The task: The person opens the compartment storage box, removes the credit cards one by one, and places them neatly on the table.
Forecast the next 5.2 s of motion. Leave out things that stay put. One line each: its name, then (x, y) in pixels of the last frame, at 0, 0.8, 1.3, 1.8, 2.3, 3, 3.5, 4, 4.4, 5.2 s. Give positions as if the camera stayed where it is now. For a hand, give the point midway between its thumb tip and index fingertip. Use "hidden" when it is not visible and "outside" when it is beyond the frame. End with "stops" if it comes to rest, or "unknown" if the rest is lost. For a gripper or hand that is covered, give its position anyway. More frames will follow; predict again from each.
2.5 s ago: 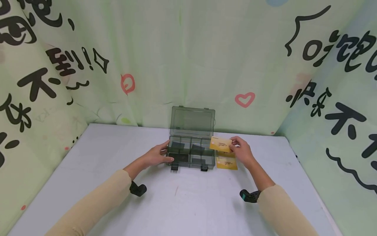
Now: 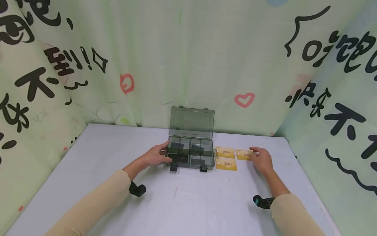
black credit card: (178, 158) (178, 158) (178, 158) (178, 158) (178, 158) (178, 158) (178, 158) (178, 158) (179, 155) (184, 152)
right hand: (253, 150) (228, 146) (214, 148) (202, 153) (194, 156) (191, 155) (188, 156) (188, 156) (190, 156) (196, 149)

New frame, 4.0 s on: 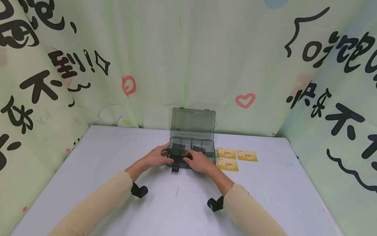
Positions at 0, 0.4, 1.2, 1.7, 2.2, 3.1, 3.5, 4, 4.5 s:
black credit card: (180, 159) (180, 156) (185, 153) (194, 150) (200, 152) (221, 154) (228, 156) (238, 159) (246, 161)
right hand: (189, 157) (192, 156) (197, 150) (206, 149) (213, 148) (233, 150) (241, 152) (250, 156) (258, 158)

